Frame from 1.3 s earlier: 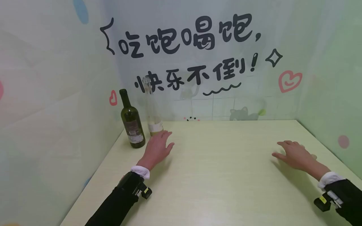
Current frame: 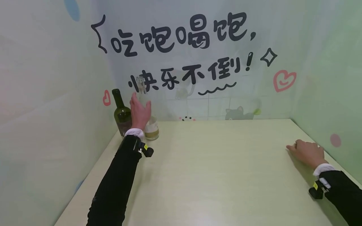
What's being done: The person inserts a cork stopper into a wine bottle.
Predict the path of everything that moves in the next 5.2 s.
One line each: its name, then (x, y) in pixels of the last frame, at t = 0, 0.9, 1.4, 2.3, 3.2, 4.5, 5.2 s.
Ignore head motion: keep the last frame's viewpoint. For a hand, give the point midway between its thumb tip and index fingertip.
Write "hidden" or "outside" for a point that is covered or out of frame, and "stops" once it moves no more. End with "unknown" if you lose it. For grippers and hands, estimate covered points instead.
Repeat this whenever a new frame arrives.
clear glass wine bottle: (148, 114) (148, 114) (148, 115) (160, 116) (172, 121) (198, 132) (208, 140)
tan cork stopper: hidden hidden (298, 136) (300, 123) (282, 113) (245, 98) (228, 88)
left hand: (142, 97) (144, 101) (145, 101) (157, 103) (171, 108) (197, 121) (207, 129)
right hand: (285, 148) (285, 147) (290, 140) (289, 124) (273, 113) (238, 99) (222, 90)

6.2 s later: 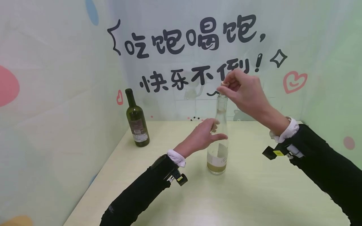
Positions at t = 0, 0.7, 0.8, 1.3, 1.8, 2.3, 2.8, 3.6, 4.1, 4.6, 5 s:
tan cork stopper: (223, 87) (223, 91) (223, 91) (222, 91) (222, 92) stops
right hand: (218, 89) (217, 93) (217, 94) (216, 95) (216, 96) (215, 97) (216, 98) (216, 98) (216, 98) (218, 99) (215, 110)

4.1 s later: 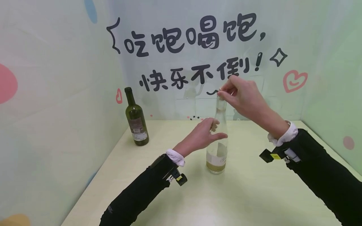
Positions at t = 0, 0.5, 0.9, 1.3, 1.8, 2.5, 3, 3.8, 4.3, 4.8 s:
clear glass wine bottle: (218, 138) (218, 138) (218, 138) (218, 138) (218, 138) (217, 138) (219, 138) (235, 133) (243, 131) (257, 125)
tan cork stopper: (222, 92) (223, 92) (223, 92) (223, 92) (223, 92) (223, 92) (224, 92) (244, 88) (254, 87) (269, 81)
left hand: (219, 129) (219, 128) (215, 125) (202, 122) (187, 124) (167, 140) (161, 148) unknown
right hand: (217, 95) (219, 95) (216, 107) (214, 115) (213, 123) (211, 135) (213, 137) (228, 134) (236, 130) (249, 123)

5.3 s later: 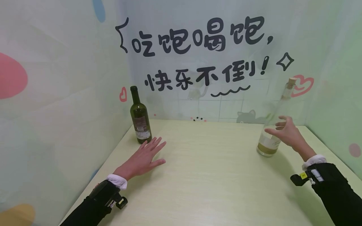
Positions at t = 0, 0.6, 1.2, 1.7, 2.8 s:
clear glass wine bottle: (275, 124) (285, 122) (289, 119) (294, 117) (299, 116)
tan cork stopper: (291, 83) (303, 81) (307, 79) (312, 78) (318, 77)
right hand: (267, 122) (278, 120) (281, 118) (285, 116) (292, 115)

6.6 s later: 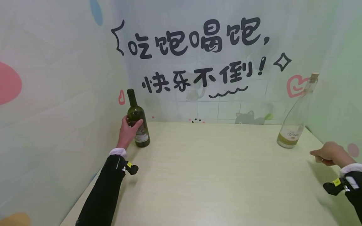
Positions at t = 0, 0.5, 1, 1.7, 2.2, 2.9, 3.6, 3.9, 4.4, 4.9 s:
dark green wine bottle: (137, 122) (138, 122) (140, 122) (146, 123) (155, 125) (168, 129) (182, 135) (188, 138) (198, 143) (208, 149)
tan cork stopper: (318, 159) hidden hidden (293, 129) (280, 124) (269, 119) (264, 116) (260, 115) (251, 112) (241, 109)
left hand: (134, 117) (135, 116) (137, 117) (143, 118) (152, 120) (165, 124) (178, 130) (184, 133) (194, 138) (203, 144)

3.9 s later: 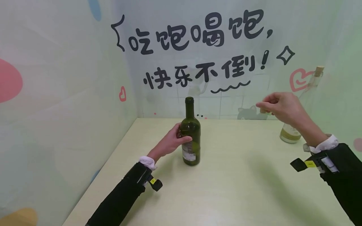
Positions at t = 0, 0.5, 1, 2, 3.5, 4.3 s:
dark green wine bottle: (191, 134) (201, 139) (210, 144) (217, 150) stops
tan cork stopper: (263, 110) (254, 107) (244, 104) (223, 101) (222, 106) (222, 107)
left hand: (186, 129) (196, 134) (205, 139) (212, 145) stops
right hand: (254, 106) (246, 105) (236, 101) (214, 98) (213, 106) (214, 107)

